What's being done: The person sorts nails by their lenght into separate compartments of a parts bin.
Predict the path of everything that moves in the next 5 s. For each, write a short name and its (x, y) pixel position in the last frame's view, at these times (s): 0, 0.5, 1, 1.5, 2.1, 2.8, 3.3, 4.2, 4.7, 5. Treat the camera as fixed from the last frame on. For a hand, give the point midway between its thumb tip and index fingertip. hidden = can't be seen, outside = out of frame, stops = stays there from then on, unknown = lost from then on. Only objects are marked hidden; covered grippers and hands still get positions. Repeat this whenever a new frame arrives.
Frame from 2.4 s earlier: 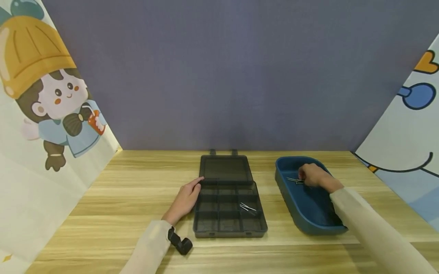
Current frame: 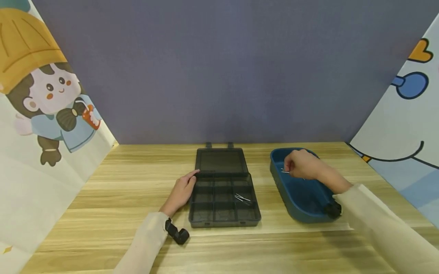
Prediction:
silver nail: (285, 172) (262, 180) (245, 188) (238, 192) (239, 195) stops
right hand: (292, 175) (269, 182) (252, 190) (245, 195) (244, 194) (272, 177) (286, 167) (289, 169) (290, 171) (290, 172)

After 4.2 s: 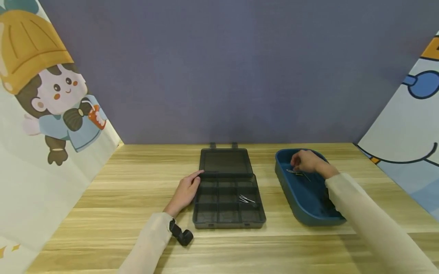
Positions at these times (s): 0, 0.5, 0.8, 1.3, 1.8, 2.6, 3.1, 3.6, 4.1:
silver nail: hidden hidden hidden (290, 174) (292, 169) (293, 162) (293, 161) (288, 159) (278, 164)
right hand: (295, 170) (296, 172) (296, 173) (297, 176) (298, 172) (297, 166) (295, 164) (292, 162) (281, 167)

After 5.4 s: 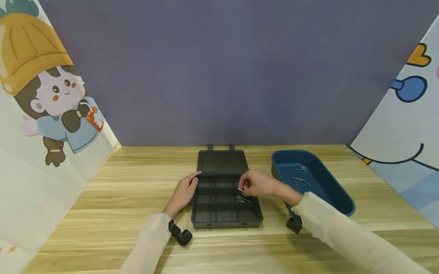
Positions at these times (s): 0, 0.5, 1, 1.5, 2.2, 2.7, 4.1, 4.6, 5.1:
right hand: (245, 193) (244, 193) (250, 187) (271, 179) (295, 170) (300, 173) stops

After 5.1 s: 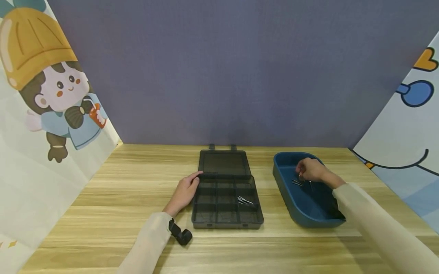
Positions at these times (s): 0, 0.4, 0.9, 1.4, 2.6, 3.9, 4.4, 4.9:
silver nail: (300, 176) (300, 171) (291, 171) (281, 174) (254, 200) (246, 201) stops
right hand: (302, 177) (303, 174) (293, 173) (283, 176) (261, 201) (269, 200) (287, 194) (305, 187)

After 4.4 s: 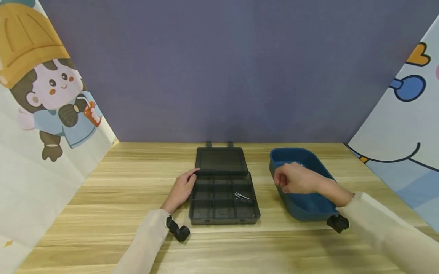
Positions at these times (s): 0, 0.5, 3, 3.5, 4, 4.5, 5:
long silver nail: hidden hidden hidden (301, 178) (300, 174) (300, 174) (291, 177)
right hand: (283, 189) (300, 182) (310, 181) (308, 182) (308, 177) (307, 177) (298, 181)

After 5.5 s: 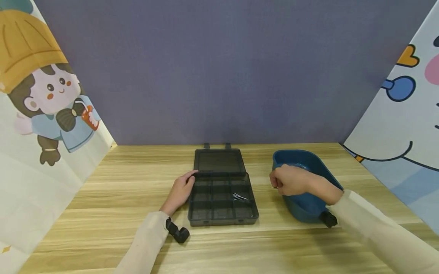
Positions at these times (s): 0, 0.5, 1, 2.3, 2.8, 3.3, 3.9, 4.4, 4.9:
long silver nail: (276, 188) (261, 195) (244, 200) (245, 215) stops
right hand: (281, 190) (266, 196) (252, 201) (259, 199) (279, 184) (293, 175) (293, 173) (294, 175) (294, 178)

